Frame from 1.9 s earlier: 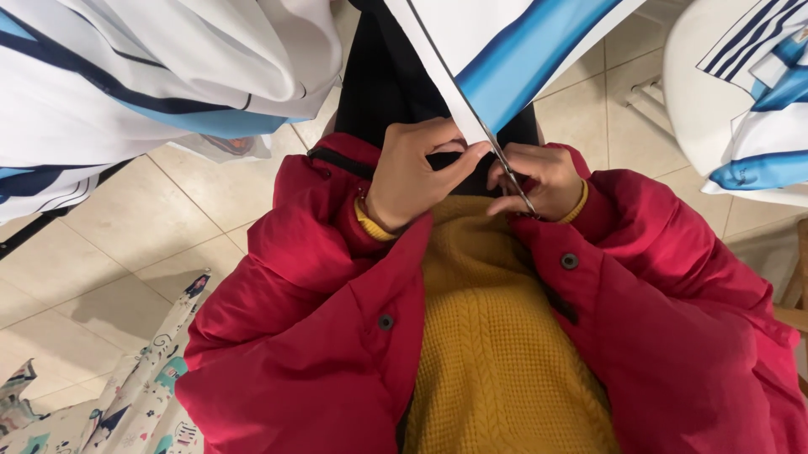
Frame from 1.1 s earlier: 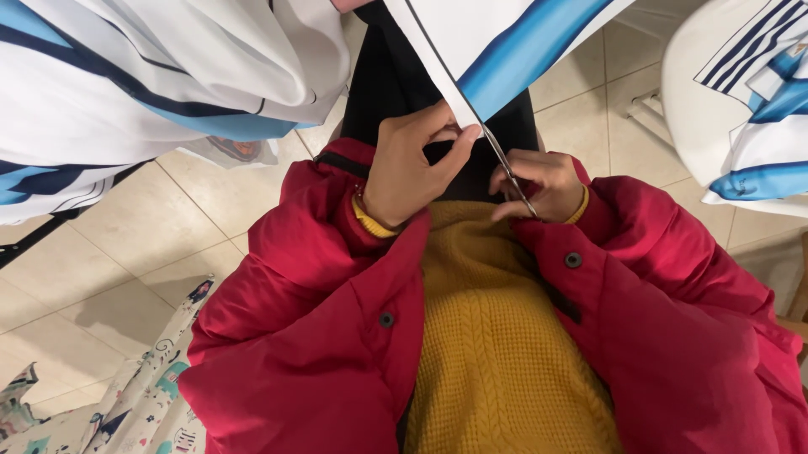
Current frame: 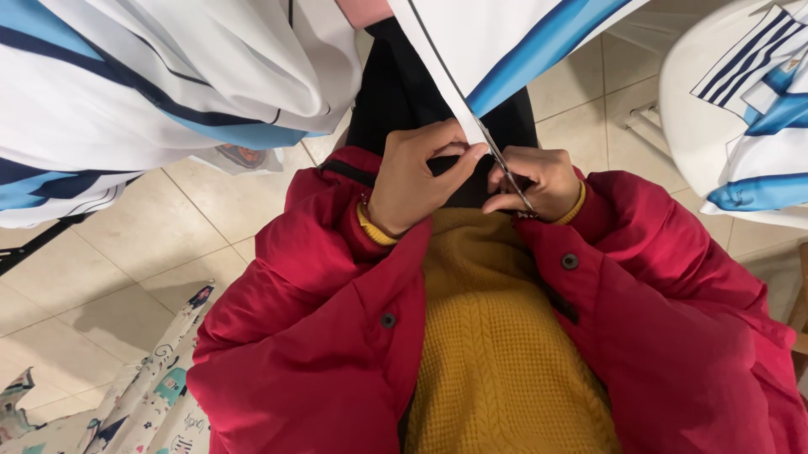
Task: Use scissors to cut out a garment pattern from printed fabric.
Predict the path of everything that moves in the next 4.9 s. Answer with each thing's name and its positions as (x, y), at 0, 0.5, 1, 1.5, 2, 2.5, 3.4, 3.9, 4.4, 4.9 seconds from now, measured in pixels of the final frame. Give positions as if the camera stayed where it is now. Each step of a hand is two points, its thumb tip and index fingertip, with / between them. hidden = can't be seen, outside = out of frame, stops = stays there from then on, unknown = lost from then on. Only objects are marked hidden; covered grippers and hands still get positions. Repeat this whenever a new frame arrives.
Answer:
metal scissors: (501, 163) (499, 163) (496, 157) (496, 157) (496, 153) (492, 146) (492, 138) (490, 132) (486, 123) (477, 110)
blue and white striped fabric panel: (508, 40) (508, 29) (508, 23) (511, 17) (519, 8) outside outside outside outside outside
left hand: (483, 149)/(483, 133) (471, 128)/(470, 124) (475, 138)/(472, 134) (477, 136)/(469, 133) (466, 108)/(459, 111) (466, 115)/(465, 112) (462, 99)/(458, 102) (465, 102)/(461, 101) (449, 75)/(443, 75) (448, 74)/(450, 72)
right hand: (486, 211)/(497, 186) (485, 218)/(488, 181) (475, 205)/(485, 176) (476, 202)/(491, 180) (475, 206)/(483, 172) (469, 194)/(484, 169) (467, 197)/(478, 159) (461, 183)/(479, 158) (462, 181)/(485, 161) (449, 175)/(463, 138)

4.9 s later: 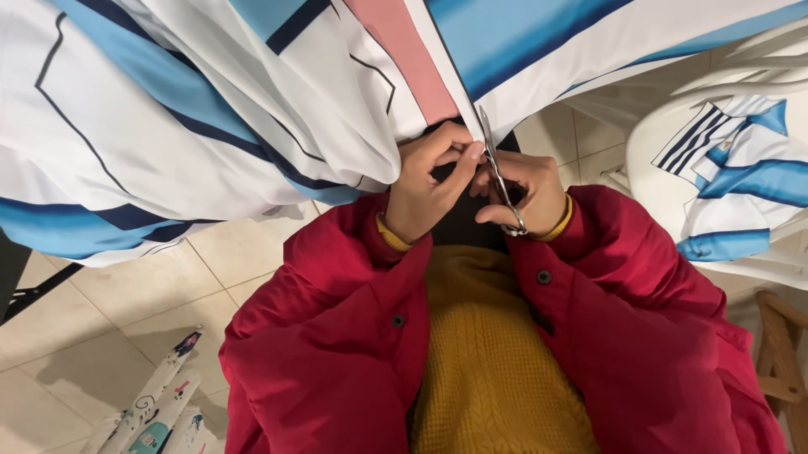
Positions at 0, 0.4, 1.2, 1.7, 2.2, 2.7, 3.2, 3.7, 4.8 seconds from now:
metal scissors: (495, 170) (494, 163) (504, 153) (498, 138) (501, 135) (499, 122) (496, 112) (606, 152) outside
blue and white striped fabric panel: (568, 38) (564, 27) outside outside outside outside outside outside (718, 8)
left hand: (478, 146)/(479, 145) (475, 141)/(475, 142) (474, 132)/(479, 129) (474, 138)/(479, 131) (472, 139)/(477, 134) (471, 143)/(477, 132) (471, 144)/(476, 135) (476, 141)/(458, 111) (499, 191)/(510, 193)
right hand: (474, 219)/(482, 191) (473, 213)/(485, 189) (485, 209)/(500, 190) (477, 199)/(490, 171) (479, 196)/(496, 177) (475, 179)/(488, 159) (475, 171)/(493, 158) (583, 130)/(609, 104) outside

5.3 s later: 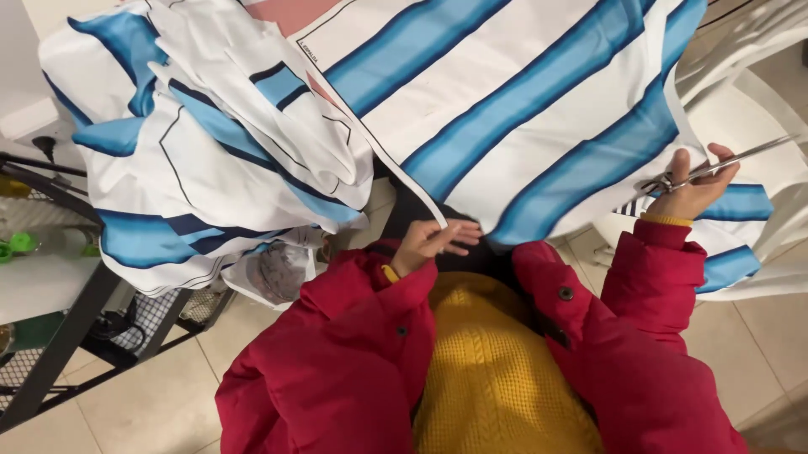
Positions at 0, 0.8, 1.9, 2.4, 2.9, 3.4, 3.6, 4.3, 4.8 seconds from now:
metal scissors: (713, 168) (708, 193) (503, 248) (484, 243) (489, 260) (487, 267) (487, 267) (482, 262) (479, 259)
blue and white striped fabric panel: (518, 107) (514, 138) (438, 168) (429, 182) (446, 187) (449, 185) (450, 184) (449, 177) (451, 173)
left hand: (456, 223)/(470, 228) (434, 215)/(431, 227) (450, 225)/(446, 225) (452, 237)/(454, 237) (457, 250)/(456, 248) (457, 251)/(456, 249) (457, 250)/(455, 248) (444, 235)/(441, 234) (447, 238)/(444, 233)
right hand: (681, 151)/(714, 150) (678, 177)/(704, 176) (519, 279)/(508, 260) (497, 274)/(481, 251) (496, 290)/(484, 266) (489, 297)/(483, 275) (487, 297)/(484, 277) (487, 297)/(481, 275) (477, 291)/(473, 268)

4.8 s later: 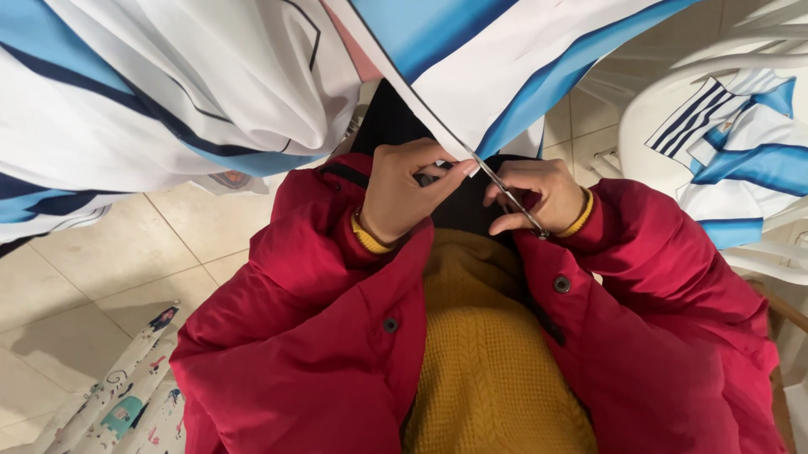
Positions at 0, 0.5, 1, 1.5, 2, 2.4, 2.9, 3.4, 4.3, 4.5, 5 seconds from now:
metal scissors: (504, 190) (503, 188) (502, 188) (494, 184) (494, 184) (495, 183) (493, 180) (490, 175) (486, 166) (485, 163) (487, 158)
blue and white striped fabric panel: (505, 50) (508, 49) (509, 46) (525, 35) (524, 35) (525, 34) (532, 30) (540, 28) (558, 11) (568, 10) outside
left hand: (471, 165)/(468, 154) (472, 168)/(469, 157) (462, 158)/(455, 154) (462, 157)/(462, 148) (462, 160)/(463, 149) (463, 161)/(462, 150) (455, 145)/(456, 139) (461, 151)/(459, 145) (453, 134)/(449, 134) stops
right hand: (491, 234)/(492, 201) (492, 232)/(495, 203) (492, 232)/(497, 204) (480, 228)/(483, 196) (482, 229)/(485, 198) (482, 225)/(491, 201) (482, 231)/(489, 200) (477, 220)/(488, 190) (474, 222)/(483, 186) (470, 219)/(481, 184) (471, 209)/(487, 183)

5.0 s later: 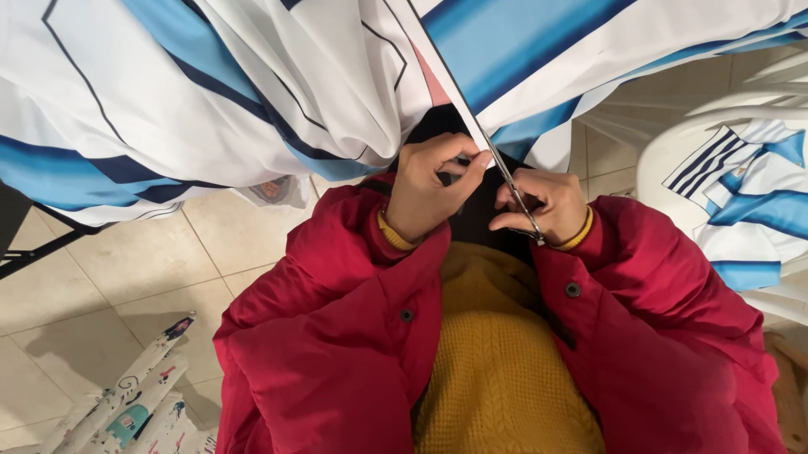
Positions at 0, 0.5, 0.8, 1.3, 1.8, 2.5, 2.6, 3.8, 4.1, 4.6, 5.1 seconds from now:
metal scissors: (509, 180) (507, 174) (506, 171) (506, 169) (505, 165) (505, 148) (504, 148) (502, 126) (498, 118) (499, 109) (500, 106)
blue and white striped fabric panel: (591, 44) (606, 34) (607, 27) (611, 24) (620, 12) outside outside outside outside outside outside
left hand: (488, 155)/(483, 157) (481, 138)/(482, 138) (480, 138)/(483, 137) (479, 139)/(483, 138) (480, 139)/(485, 135) (474, 135)/(479, 131) (473, 133)/(476, 130) (466, 136)/(465, 131) (469, 141)/(469, 138) (469, 146)/(467, 141) (472, 147)/(471, 141)
right hand: (492, 226)/(508, 203) (488, 226)/(501, 196) (484, 217)/(501, 191) (486, 214)/(505, 192) (486, 215)/(501, 189) (481, 199)/(502, 175) (482, 199)/(502, 175) (479, 178)/(497, 161) (482, 171)/(495, 154) (483, 159)/(498, 146) (483, 155)/(499, 145)

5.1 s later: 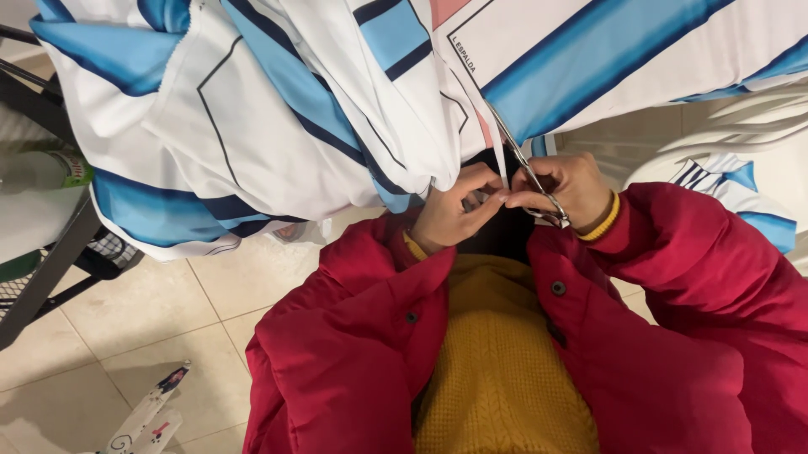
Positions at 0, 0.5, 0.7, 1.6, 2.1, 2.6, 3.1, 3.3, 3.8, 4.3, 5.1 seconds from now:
metal scissors: (521, 160) (601, 194) (553, 187) (639, 263) (563, 213) (550, 200) (547, 202) (547, 201) (550, 201) (550, 196) (556, 194)
blue and white striped fabric panel: (631, 48) (645, 54) (651, 62) (617, 129) (648, 155) (625, 137) (612, 135) (612, 135) (620, 131) (635, 131) (648, 130)
left hand: (504, 196)/(502, 190) (499, 179)/(488, 159) (514, 182)/(501, 151) (521, 206)/(509, 175) (512, 178)/(515, 175) (515, 188)/(514, 184) (520, 190)/(517, 183) stops
right hand: (510, 201)/(521, 192) (557, 183)/(600, 164) (529, 173)/(573, 145) (623, 238)/(646, 232) (563, 247)/(564, 214) (544, 234)/(539, 201) (539, 235)/(542, 209) (538, 233)/(543, 209) (540, 232)/(549, 208) (545, 235)/(547, 204) (549, 231)/(557, 206)

